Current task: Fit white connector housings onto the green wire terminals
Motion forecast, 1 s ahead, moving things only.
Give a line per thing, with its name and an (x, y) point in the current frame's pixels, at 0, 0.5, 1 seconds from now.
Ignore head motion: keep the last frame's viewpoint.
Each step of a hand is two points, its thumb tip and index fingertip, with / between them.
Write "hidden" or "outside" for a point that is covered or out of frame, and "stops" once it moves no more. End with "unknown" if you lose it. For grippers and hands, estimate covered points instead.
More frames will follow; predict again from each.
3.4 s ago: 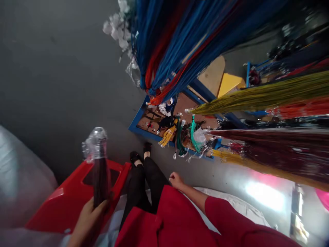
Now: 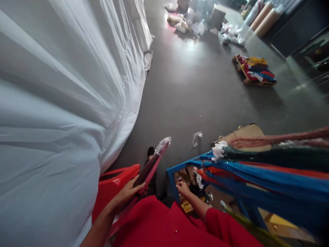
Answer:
pink and brown wire bundle: (144, 178) (150, 90) (188, 47)
left hand: (147, 181)/(147, 181) (155, 82)/(157, 92) (182, 41)/(179, 47)

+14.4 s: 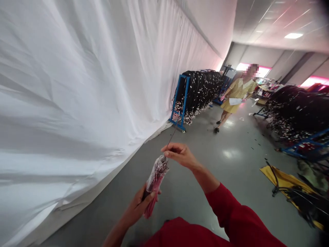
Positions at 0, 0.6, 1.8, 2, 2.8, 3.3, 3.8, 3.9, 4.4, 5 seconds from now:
pink and brown wire bundle: (153, 187) (159, 187) (142, 206) (135, 212) (108, 246) outside outside outside outside outside
left hand: (154, 191)/(158, 190) (159, 188)/(160, 184) (127, 212)/(127, 207) (122, 222)/(119, 217) outside outside outside outside outside outside
right hand: (164, 153)/(165, 154) (171, 157)/(170, 157) (146, 198)/(147, 207) (144, 201)/(147, 206) (128, 235)/(124, 227) (122, 241)/(119, 231) outside outside outside outside

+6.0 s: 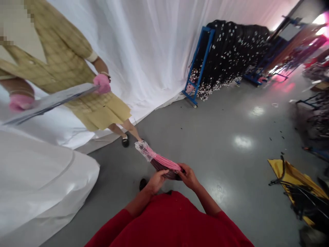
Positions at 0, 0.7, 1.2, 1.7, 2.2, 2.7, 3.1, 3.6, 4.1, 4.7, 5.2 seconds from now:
pink and brown wire bundle: (162, 165) (218, 134) (262, 138) (261, 133) (275, 118) (305, 111) (289, 115) (291, 107) (295, 102) (317, 99) (319, 95)
left hand: (170, 167)/(170, 164) (227, 143)/(227, 139) (268, 145)/(267, 143) (256, 129)/(255, 127) (257, 117)/(256, 115) unknown
right hand: (177, 169)/(176, 164) (231, 145)/(232, 137) (276, 145)/(277, 138) (287, 140)/(280, 141) (299, 118)/(293, 121) (314, 112)/(310, 115) (311, 119)/(304, 123) (307, 112)/(303, 113) (304, 107)/(303, 105) (323, 106)/(324, 102) (328, 97)/(324, 98)

